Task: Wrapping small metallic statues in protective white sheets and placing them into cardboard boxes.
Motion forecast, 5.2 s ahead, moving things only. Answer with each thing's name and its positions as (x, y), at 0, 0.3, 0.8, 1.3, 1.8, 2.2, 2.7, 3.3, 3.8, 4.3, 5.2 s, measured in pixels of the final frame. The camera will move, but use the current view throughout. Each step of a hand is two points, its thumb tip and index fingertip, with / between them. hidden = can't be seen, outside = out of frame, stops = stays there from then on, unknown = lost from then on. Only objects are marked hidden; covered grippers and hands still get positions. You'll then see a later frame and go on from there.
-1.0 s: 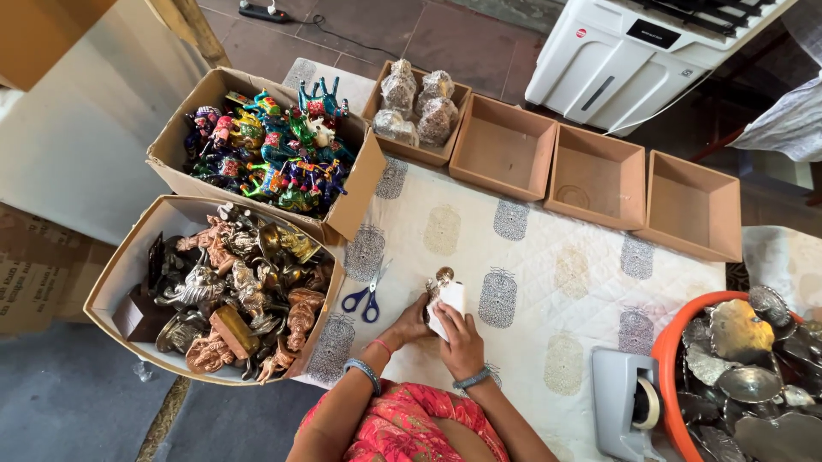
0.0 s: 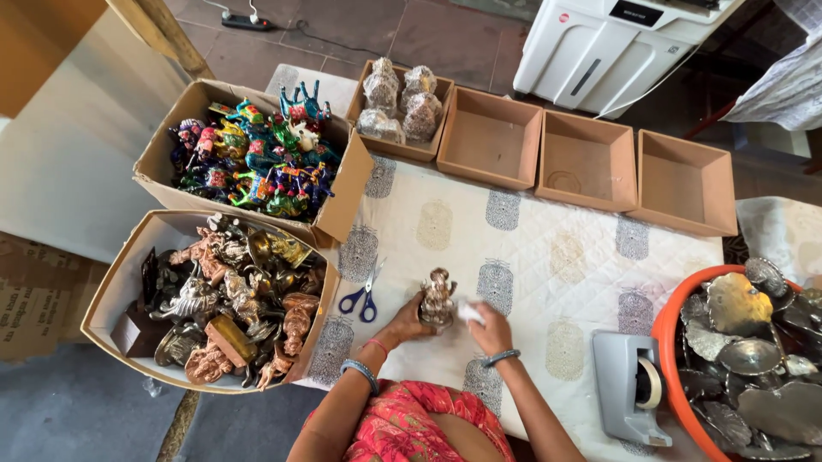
small metallic Ganesha statue: (438, 298) (436, 296) (435, 295) (438, 290) (442, 270) (446, 273) (452, 286) (449, 273) (441, 275) stops
folded white cloth: (470, 312) (451, 292) (478, 295) (459, 305) (462, 282) (472, 298) (462, 261) (453, 293) (460, 258) (483, 280) (465, 284)
left hand: (441, 333)/(431, 291) (441, 330)/(429, 289) (441, 330)/(429, 291) (441, 325)/(428, 283) (450, 302)/(435, 269) (453, 304)/(441, 272) (458, 308)/(449, 268) (454, 307)/(438, 275) (452, 305)/(440, 275) stops
right hand: (471, 321)/(470, 304) (455, 298)/(450, 282) (480, 300)/(480, 282) (457, 304)/(454, 294) (461, 284)/(460, 271) (474, 304)/(475, 290) (463, 276)/(455, 267) (456, 313)/(445, 298) (458, 288)/(448, 261) (480, 294)/(481, 271) (465, 287)/(458, 271)

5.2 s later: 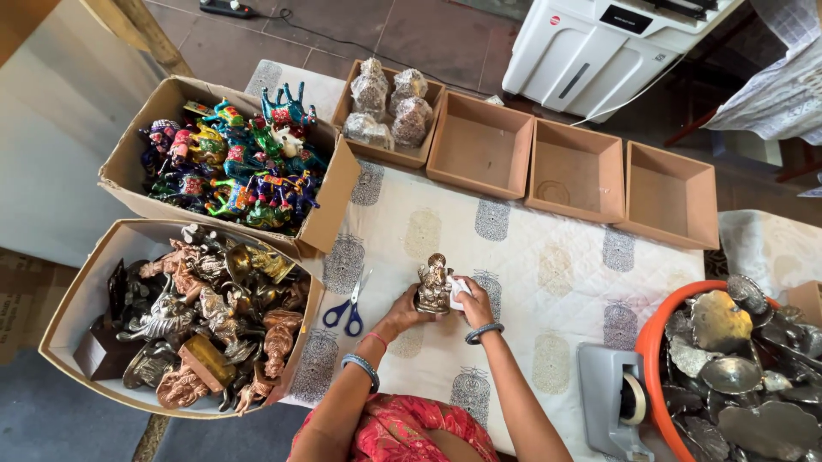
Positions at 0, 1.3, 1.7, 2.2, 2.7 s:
folded white cloth: (459, 293) (451, 284) (472, 304) (469, 310) (476, 311)
right hand: (458, 296)/(452, 279) (440, 311)/(434, 283) (465, 316)/(466, 299) (485, 302)/(473, 306) (478, 303)/(490, 304)

